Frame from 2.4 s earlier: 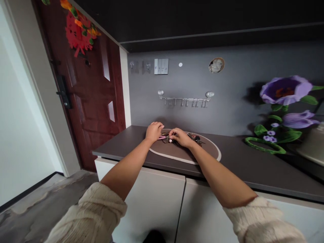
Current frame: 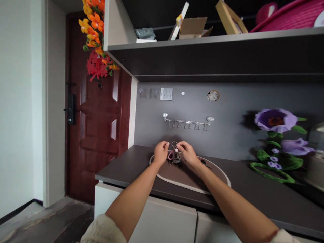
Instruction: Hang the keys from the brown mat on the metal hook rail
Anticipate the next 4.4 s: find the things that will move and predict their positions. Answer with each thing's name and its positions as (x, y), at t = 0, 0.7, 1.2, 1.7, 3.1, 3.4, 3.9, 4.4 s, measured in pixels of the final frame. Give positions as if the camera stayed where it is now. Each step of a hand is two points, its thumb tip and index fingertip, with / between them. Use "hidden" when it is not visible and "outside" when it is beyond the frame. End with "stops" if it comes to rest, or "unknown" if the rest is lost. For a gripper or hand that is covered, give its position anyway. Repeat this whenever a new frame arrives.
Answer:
keys with pink loop strap: (173, 153) (166, 132) (165, 134) stops
left hand: (168, 143)/(169, 145) (161, 144)/(162, 146) (160, 144)/(162, 146) (161, 145)/(162, 147) (169, 156)/(169, 156) (168, 155)/(168, 155) (169, 152)/(169, 152) (171, 149)/(172, 150)
right hand: (177, 145)/(177, 147) (171, 125)/(170, 126) (170, 127)/(169, 128) (172, 131)/(171, 131) (180, 156)/(179, 157) (180, 152)/(178, 153) (179, 149)/(177, 149) (176, 149)/(174, 150)

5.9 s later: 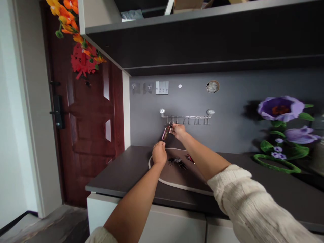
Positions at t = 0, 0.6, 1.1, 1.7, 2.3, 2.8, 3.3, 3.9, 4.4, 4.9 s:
left hand: (163, 144)/(165, 145) (164, 144)/(166, 144) (164, 144)/(166, 145) (164, 144)/(166, 145) (167, 149)/(168, 149) (171, 155)/(170, 157) (172, 157)/(171, 158) (173, 154)/(172, 154) (173, 150)/(172, 150) (174, 149)/(172, 148)

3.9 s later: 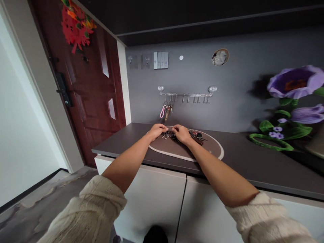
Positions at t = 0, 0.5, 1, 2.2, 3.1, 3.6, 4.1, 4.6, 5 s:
black-headed key bunch: (169, 134) (168, 131) (168, 129) (174, 106) stops
right hand: (173, 129)/(171, 129) (171, 128)/(170, 127) (171, 126)/(171, 128) (176, 104)/(176, 105) (175, 102)/(173, 103) (175, 104)/(175, 104) (177, 105)/(177, 105) (180, 118)/(179, 117) (181, 131)/(179, 128)

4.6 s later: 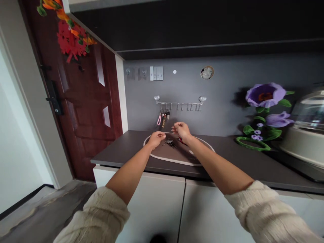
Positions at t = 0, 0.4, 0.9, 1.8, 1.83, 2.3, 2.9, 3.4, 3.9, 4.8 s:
small silver key bunch: (167, 142) (167, 142) (170, 142) (168, 138) (168, 138) (168, 138) (169, 136) (172, 131) (172, 115) (172, 114)
left hand: (166, 136)/(166, 136) (169, 140)/(170, 140) (169, 140)/(170, 142) (167, 133)/(167, 135) stops
right hand: (175, 125)/(175, 125) (177, 137)/(175, 135) (176, 138)/(174, 136) (171, 137)/(170, 137) (171, 137)/(169, 137) (169, 135)/(169, 135) (171, 133)/(171, 134) (175, 128)/(175, 130) (175, 112)/(175, 112) (173, 111)/(172, 112)

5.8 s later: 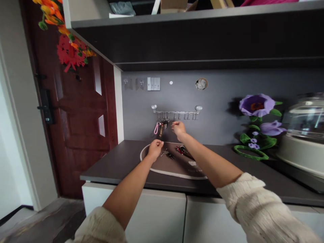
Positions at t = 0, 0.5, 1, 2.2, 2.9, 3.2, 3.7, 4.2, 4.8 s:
silver keys on ring: (165, 153) (165, 153) (165, 153) (166, 148) (169, 147) (170, 145) (175, 134) (175, 123) (175, 124)
left hand: (163, 142)/(163, 144) (165, 147)/(166, 148) (166, 150)/(166, 151) (166, 143)/(165, 143) (168, 143)/(168, 142) (169, 142)/(168, 143) (168, 144)/(168, 147) stops

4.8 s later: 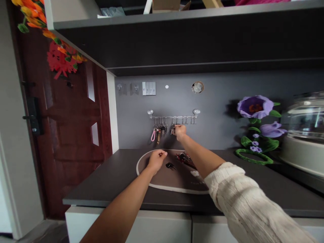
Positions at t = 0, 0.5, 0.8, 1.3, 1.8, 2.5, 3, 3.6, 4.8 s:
black key on ring: (170, 165) (170, 165) (170, 165) (170, 165) (168, 166) (170, 164) (170, 163) (173, 159) (178, 126)

